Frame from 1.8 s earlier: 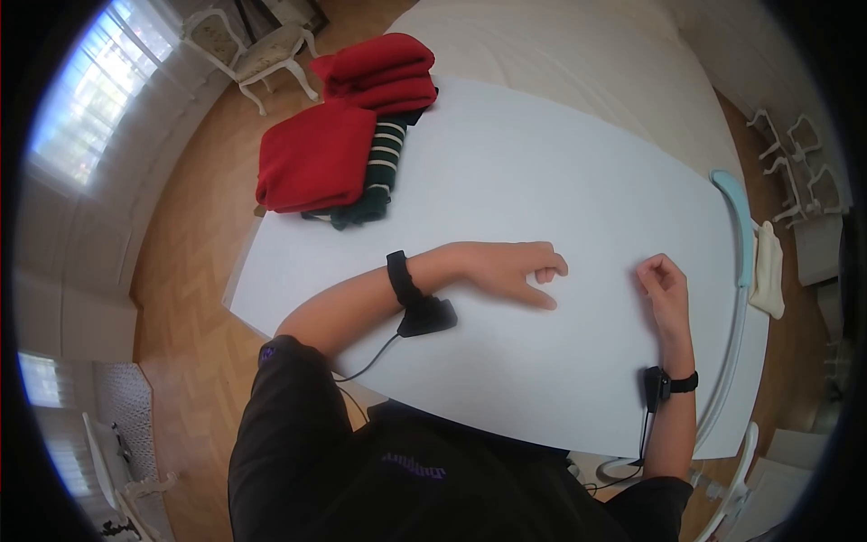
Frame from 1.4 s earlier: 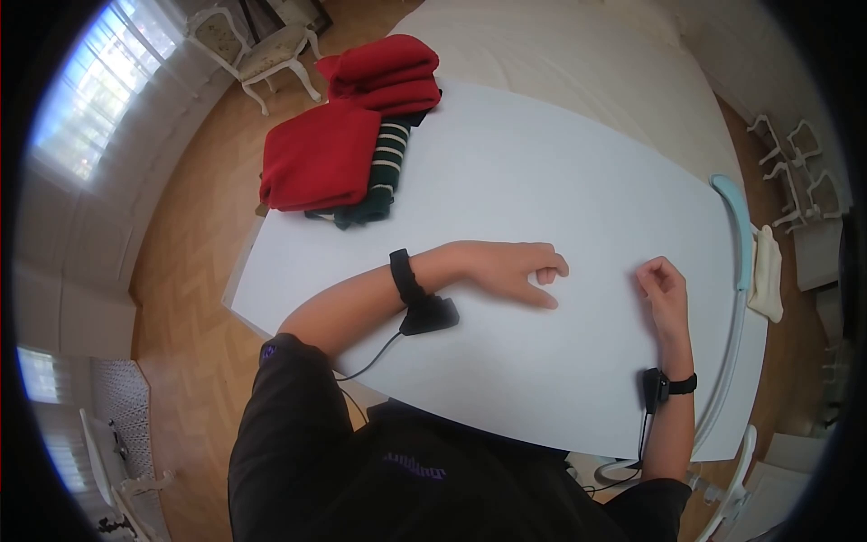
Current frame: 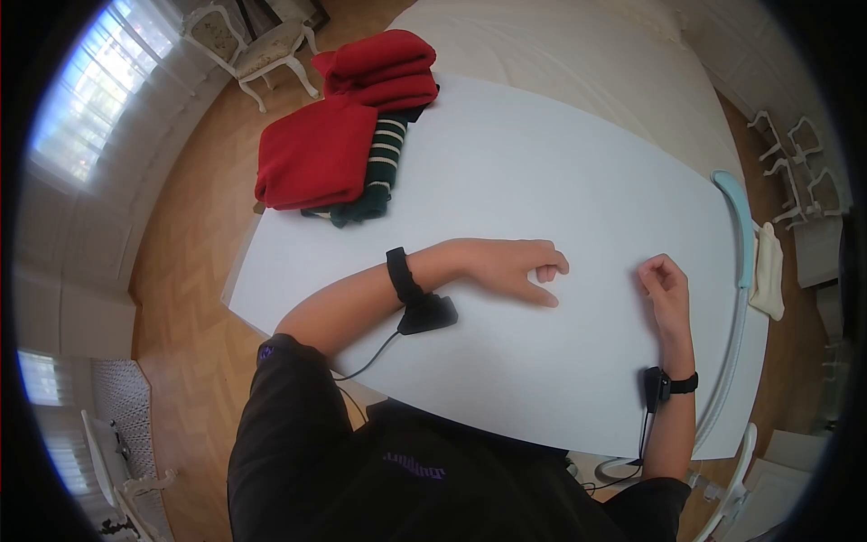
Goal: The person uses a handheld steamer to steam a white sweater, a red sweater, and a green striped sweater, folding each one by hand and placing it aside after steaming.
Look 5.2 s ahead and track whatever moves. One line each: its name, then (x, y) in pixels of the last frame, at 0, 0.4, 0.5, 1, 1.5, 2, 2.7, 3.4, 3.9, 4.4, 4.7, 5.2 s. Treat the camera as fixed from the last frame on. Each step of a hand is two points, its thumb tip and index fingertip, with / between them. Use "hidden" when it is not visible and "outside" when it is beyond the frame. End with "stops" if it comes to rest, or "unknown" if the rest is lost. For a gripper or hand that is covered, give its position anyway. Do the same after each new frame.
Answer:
red sweater: (316, 156) (316, 156) (316, 156) (316, 156) (316, 156) (316, 156) (332, 120) (618, 240) (604, 262) (586, 214) (569, 231) (583, 260)
right hand: (642, 267)/(643, 274) (641, 267)/(643, 274) (641, 267)/(642, 274) (641, 267)/(643, 275) (641, 267)/(642, 275) (640, 266)/(641, 274) (637, 267)/(638, 274) (680, 258)/(653, 238) (642, 266)/(640, 248) (694, 272)/(679, 258) (611, 313)/(621, 262) (630, 376)/(609, 324)

